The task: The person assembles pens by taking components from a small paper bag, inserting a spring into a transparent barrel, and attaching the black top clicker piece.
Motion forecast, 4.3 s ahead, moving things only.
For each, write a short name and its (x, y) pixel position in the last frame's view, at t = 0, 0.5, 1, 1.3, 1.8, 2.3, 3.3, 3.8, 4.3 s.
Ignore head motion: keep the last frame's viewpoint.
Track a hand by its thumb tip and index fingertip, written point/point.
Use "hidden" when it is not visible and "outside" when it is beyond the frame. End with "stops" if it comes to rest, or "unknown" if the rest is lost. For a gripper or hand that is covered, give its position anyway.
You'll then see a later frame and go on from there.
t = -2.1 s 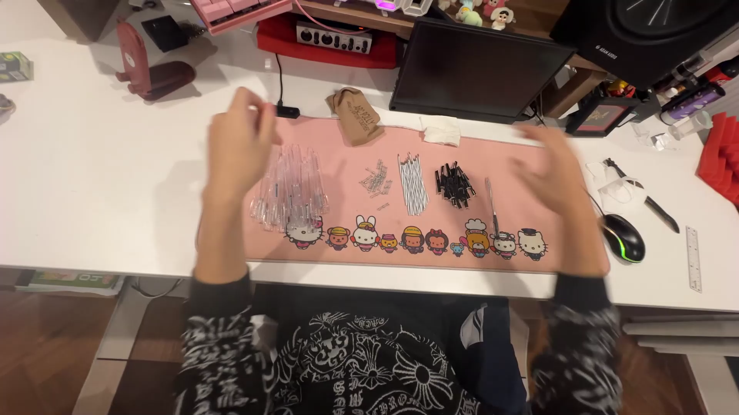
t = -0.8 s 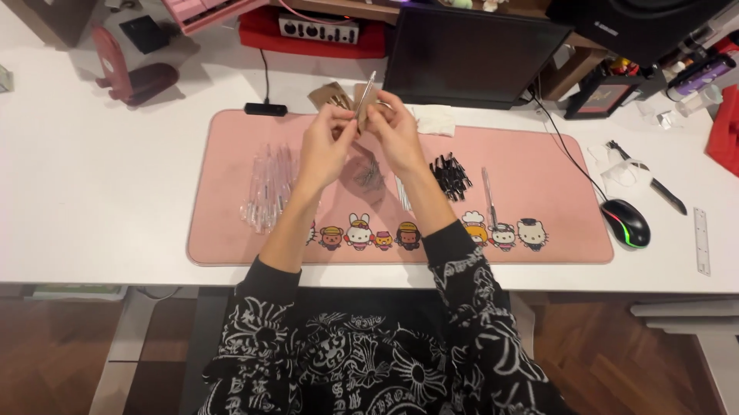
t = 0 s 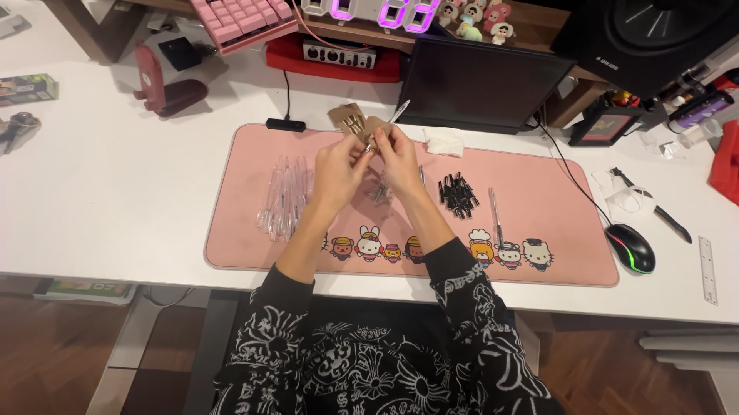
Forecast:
transparent pen barrel: (387, 123) (382, 126) (384, 122) (384, 129) (386, 126) (376, 140) (368, 138) stops
left hand: (374, 157)/(367, 153) (367, 155)/(362, 153) (365, 143)/(369, 163) (373, 152)/(363, 156) (373, 148)/(367, 155) (363, 150)/(358, 160) (346, 138)/(358, 153) (344, 135)/(356, 145) (353, 138)/(355, 130)
right hand: (378, 129)/(373, 139) (375, 132)/(370, 134) (371, 128)/(366, 132) (393, 118)/(386, 118) (381, 125)/(376, 124) (400, 117)/(395, 115) (401, 119)/(394, 118) stops

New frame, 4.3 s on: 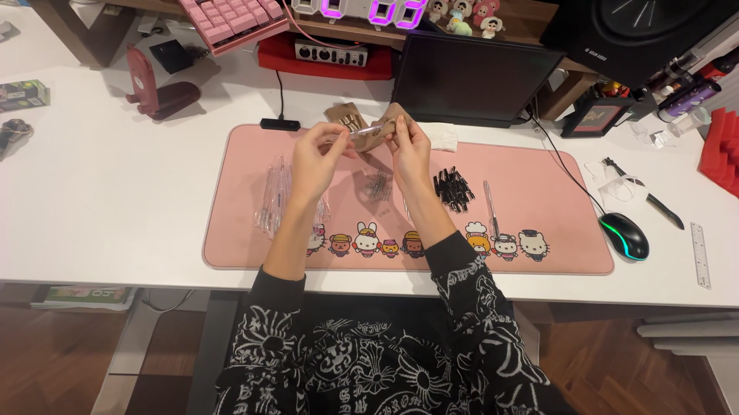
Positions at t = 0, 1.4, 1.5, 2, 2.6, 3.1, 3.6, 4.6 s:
transparent pen barrel: (358, 135) (368, 137) (370, 139) (370, 139) (374, 145) (372, 138) (372, 138) (365, 136)
left hand: (348, 135)/(349, 128) (366, 149)/(364, 150) (371, 148)/(369, 151) (367, 150)/(371, 156) (369, 155)/(373, 162) (370, 153)/(368, 153) (375, 161)/(370, 153) (366, 151)/(360, 146)
right hand: (400, 116)/(392, 117) (373, 126)/(367, 132) (380, 122)/(372, 132) (384, 121)/(376, 125) (393, 117)/(382, 124) (383, 122)/(375, 123) (390, 121)/(384, 119) (372, 129)/(367, 128)

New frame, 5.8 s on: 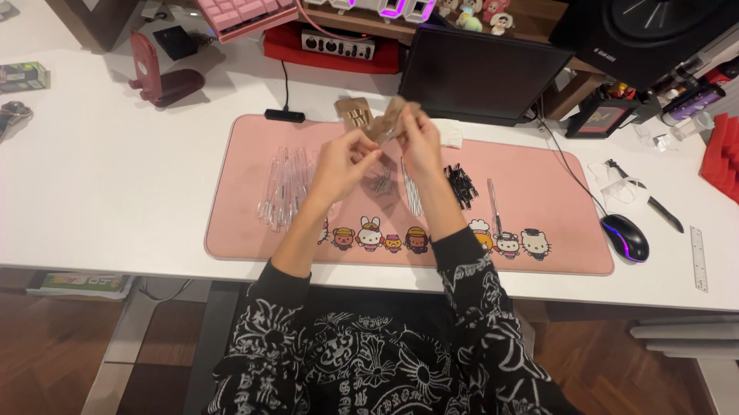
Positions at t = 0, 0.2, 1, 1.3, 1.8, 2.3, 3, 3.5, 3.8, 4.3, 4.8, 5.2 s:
small brown paper bag: (389, 120) (389, 108) (366, 114) stops
transparent pen barrel: (372, 143) (359, 138) (299, 114) (308, 116) (338, 109) (349, 126) (352, 128) (355, 129) (354, 130) (357, 131) (364, 132) (369, 132)
small metal spring: hidden hidden hidden hidden (389, 124) (398, 133) (403, 132) (401, 134) (398, 134) hidden hidden hidden
left hand: (379, 157)/(378, 149) (335, 125)/(334, 119) (294, 109)/(292, 110) (302, 110)/(300, 115) (328, 97)/(332, 101) (344, 119)/(345, 120) (345, 124)/(347, 118) (348, 127)/(350, 119) (350, 127)/(352, 120) (353, 128)/(357, 123) (343, 121)/(363, 126) (350, 124)/(367, 126)
right hand: (405, 108)/(400, 108) (403, 86)/(406, 79) (390, 207)/(394, 206) (388, 207)/(392, 208) (399, 149)/(389, 125) (402, 135)/(403, 129) (411, 133)/(408, 128) (406, 136)/(404, 130) (404, 137)/(402, 131) (405, 137)/(402, 129) (413, 133)/(409, 126) (416, 131)/(412, 124)

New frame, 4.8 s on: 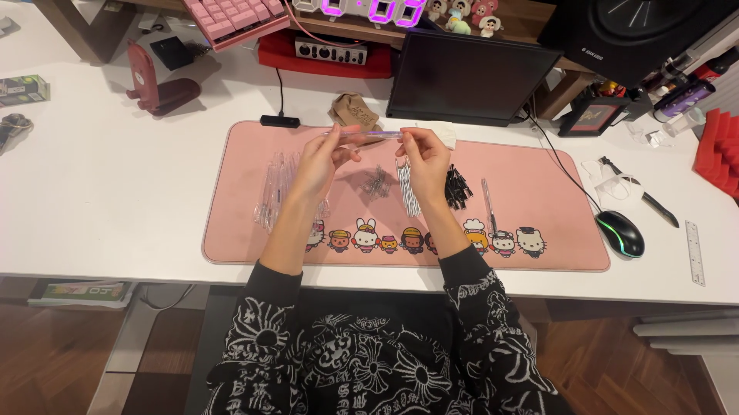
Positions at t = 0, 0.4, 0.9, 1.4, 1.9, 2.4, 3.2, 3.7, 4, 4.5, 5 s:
transparent pen barrel: (358, 135) (363, 135) (362, 135) (369, 136) (376, 140) (385, 146) (392, 154) (381, 181) (383, 214) (378, 229) (379, 233)
left hand: (337, 125)/(357, 129) (343, 127)/(361, 130) (343, 128)/(361, 129) (352, 132)/(368, 129) (364, 141)/(375, 135) (376, 155)/(384, 144) (385, 166)/(393, 154) (375, 185)/(376, 177) (369, 221)/(369, 216) (364, 238)/(362, 229) (370, 242)/(365, 225)
right hand: (406, 135)/(402, 128) (409, 133)/(404, 126) (409, 133)/(403, 125) (413, 132)/(409, 121) (416, 131)/(415, 119) (420, 130)/(419, 117) (425, 129)/(423, 116) (414, 170)/(416, 167) (422, 179)/(421, 179) (430, 175)/(429, 177) (424, 185)/(427, 185)

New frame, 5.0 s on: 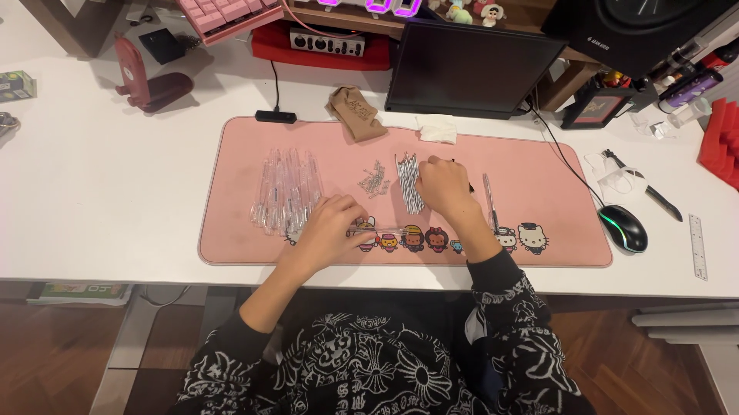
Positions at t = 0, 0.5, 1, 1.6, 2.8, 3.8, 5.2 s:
small brown paper bag: (358, 114) (358, 114) (358, 114) (342, 101) (374, 123) stops
thin white ink refill: hidden hidden (342, 136) (311, 123) (365, 136) (369, 134) (348, 114)
left hand: (369, 239)/(364, 222) (372, 215)/(366, 207) (346, 125)/(357, 136) (310, 124)/(319, 134) (364, 141)/(367, 144) (365, 141)/(371, 142) (347, 117)/(346, 109)
right hand: (424, 179)/(427, 180) (428, 178)/(433, 175) (340, 141)/(350, 142) (331, 109)/(333, 104) (371, 124)/(368, 121) (378, 120)/(374, 117) (371, 125)/(371, 117)

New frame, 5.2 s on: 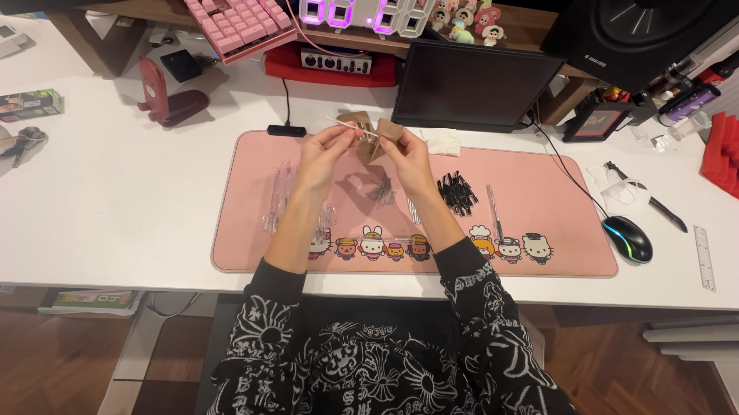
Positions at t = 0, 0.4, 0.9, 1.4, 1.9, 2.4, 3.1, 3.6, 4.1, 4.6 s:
thin white ink refill: (356, 128) (333, 123) (375, 138) (373, 145) (371, 146) (374, 146) (354, 129) (344, 130) (382, 136) (378, 148)
left hand: (355, 131)/(355, 123) (342, 123)/(345, 123) (373, 152)/(373, 151) (376, 155)/(375, 156) (372, 155)/(371, 154) (372, 157)/(370, 155) (351, 132)/(349, 121) (345, 129)/(350, 128) (376, 156)/(379, 155) (376, 160)/(379, 157)

